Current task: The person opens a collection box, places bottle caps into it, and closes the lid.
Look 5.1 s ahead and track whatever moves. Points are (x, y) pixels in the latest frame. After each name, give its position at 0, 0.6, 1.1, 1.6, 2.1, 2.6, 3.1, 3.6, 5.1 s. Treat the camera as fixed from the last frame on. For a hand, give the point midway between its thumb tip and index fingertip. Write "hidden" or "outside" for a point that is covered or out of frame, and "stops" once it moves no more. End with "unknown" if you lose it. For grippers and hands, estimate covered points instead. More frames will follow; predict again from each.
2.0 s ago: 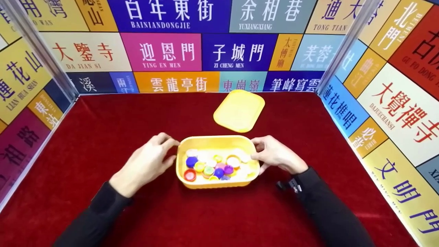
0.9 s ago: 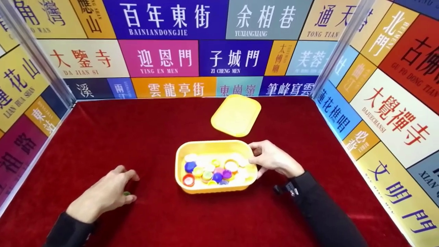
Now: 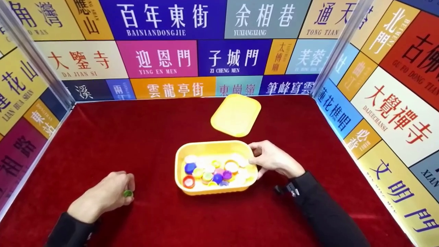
green bottle cap: (128, 193) (150, 166) (189, 155) (206, 154) (211, 157) (211, 157) (211, 157) (211, 157) (215, 150)
left hand: (136, 191) (160, 163) (199, 153) (215, 153) (215, 153) (212, 152) (200, 148) (187, 147) (187, 154)

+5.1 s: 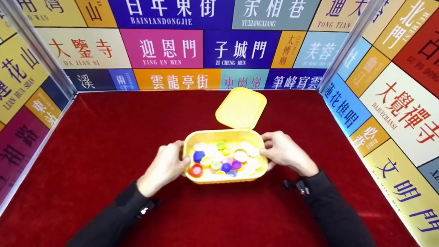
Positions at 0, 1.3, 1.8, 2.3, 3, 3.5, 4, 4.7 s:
yellow plastic box: (225, 156) (221, 148) (216, 152) stops
right hand: (260, 146) (255, 140) (251, 144) (251, 144) (265, 110) (257, 110) (256, 111) (261, 108)

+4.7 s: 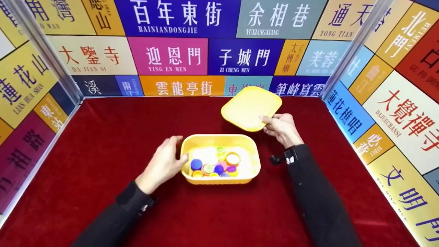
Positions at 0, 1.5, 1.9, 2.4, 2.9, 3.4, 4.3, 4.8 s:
yellow plastic lid: (251, 108) (220, 115) (229, 131) (230, 130) (223, 142) (221, 153) (220, 158) (221, 158)
left hand: (189, 142) (195, 126) (200, 139) (195, 126) (190, 134) (189, 142) (190, 150) (194, 143)
right hand: (265, 115) (259, 117) (267, 120) (266, 122) (259, 128) (255, 143) (254, 148) (256, 141)

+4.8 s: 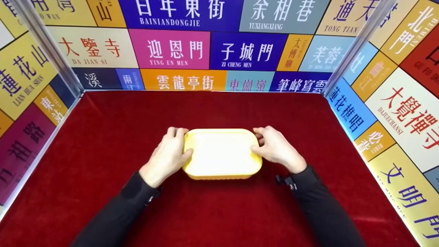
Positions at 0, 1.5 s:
left hand: (195, 137) (225, 144)
right hand: (257, 136) (233, 143)

